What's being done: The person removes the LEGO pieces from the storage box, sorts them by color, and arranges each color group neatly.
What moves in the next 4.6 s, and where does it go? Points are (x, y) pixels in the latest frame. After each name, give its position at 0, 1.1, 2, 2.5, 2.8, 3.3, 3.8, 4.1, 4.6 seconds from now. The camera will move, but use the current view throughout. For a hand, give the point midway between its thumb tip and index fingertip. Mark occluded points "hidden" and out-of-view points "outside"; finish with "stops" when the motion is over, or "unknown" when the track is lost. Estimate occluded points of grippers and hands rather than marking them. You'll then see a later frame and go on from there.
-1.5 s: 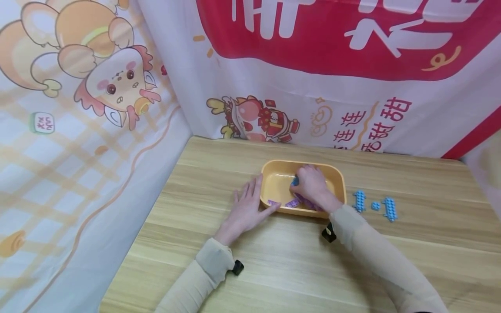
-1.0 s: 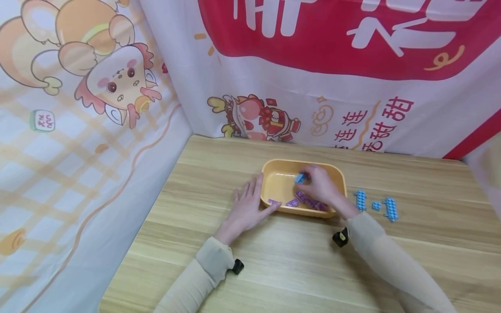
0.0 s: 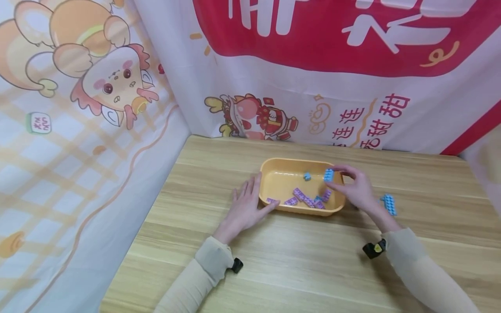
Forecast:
blue rectangular LEGO brick: (329, 176) (392, 192) (411, 212) stops
right hand: (324, 175) (386, 193) (405, 212) (401, 208) (405, 200) (381, 178) (348, 172) (331, 171) (312, 173)

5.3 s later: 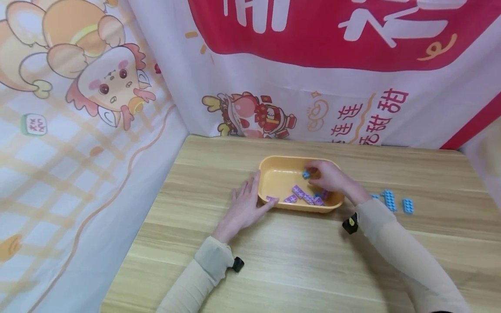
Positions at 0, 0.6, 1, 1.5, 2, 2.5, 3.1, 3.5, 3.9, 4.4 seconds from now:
small blue square LEGO brick: (306, 175) (306, 177) (305, 174) (310, 175) (331, 174) (365, 175) (411, 185) (434, 198) (437, 206) (429, 209)
right hand: (301, 175) (300, 179) (299, 176) (305, 176) (325, 174) (359, 174) (403, 187) (423, 198) (423, 204) (420, 207)

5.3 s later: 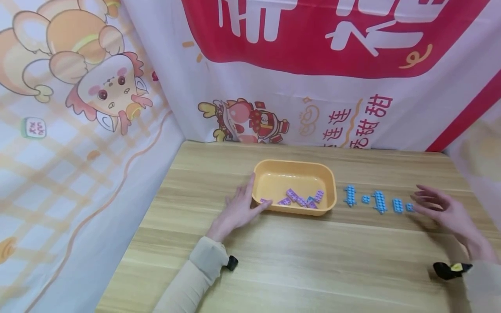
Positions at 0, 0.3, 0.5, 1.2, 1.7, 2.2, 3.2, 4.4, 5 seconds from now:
small blue square LEGO brick: (310, 199) (310, 199) (310, 199) (310, 199) (310, 199) (310, 199) (310, 199) (311, 201) (311, 184)
right hand: (407, 194) (398, 178) (379, 172) (333, 177) (322, 184) (310, 194) (314, 202) (303, 203) (306, 186)

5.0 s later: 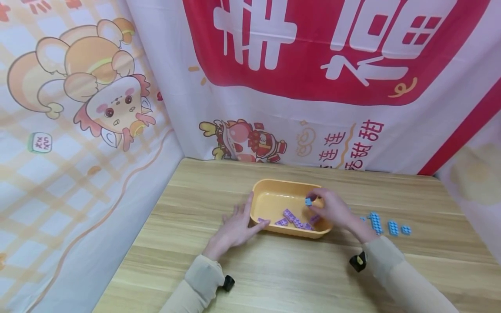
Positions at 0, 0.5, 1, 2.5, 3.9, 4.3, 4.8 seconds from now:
small blue square LEGO brick: (308, 202) (331, 193) (367, 199) hidden (414, 233) stops
right hand: (303, 203) (324, 193) (362, 198) unknown

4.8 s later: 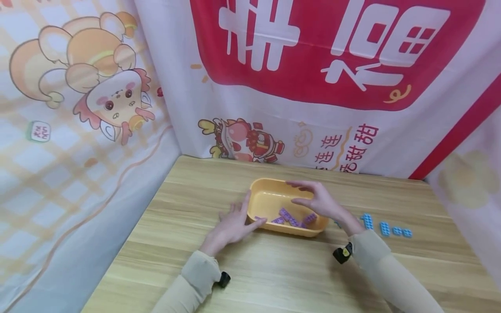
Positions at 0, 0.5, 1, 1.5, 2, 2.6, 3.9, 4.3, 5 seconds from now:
purple rectangular LEGO brick: (285, 214) (285, 214) (285, 214) (284, 212) (285, 211) (294, 197) (317, 192) (327, 200) (338, 220)
right hand: (285, 193) (278, 199) (280, 211) (276, 214) (276, 211) (286, 198) (313, 192) (322, 199) (334, 219)

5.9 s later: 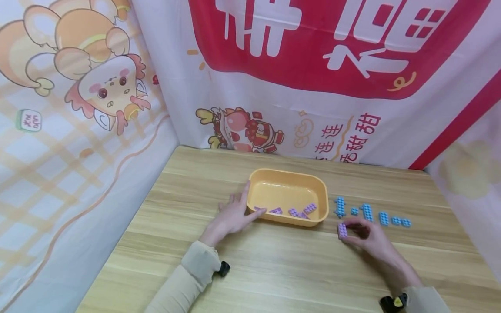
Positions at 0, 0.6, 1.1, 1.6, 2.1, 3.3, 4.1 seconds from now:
right hand: (336, 229) (336, 228) (342, 208) (334, 194) (315, 196) (300, 204) (299, 204)

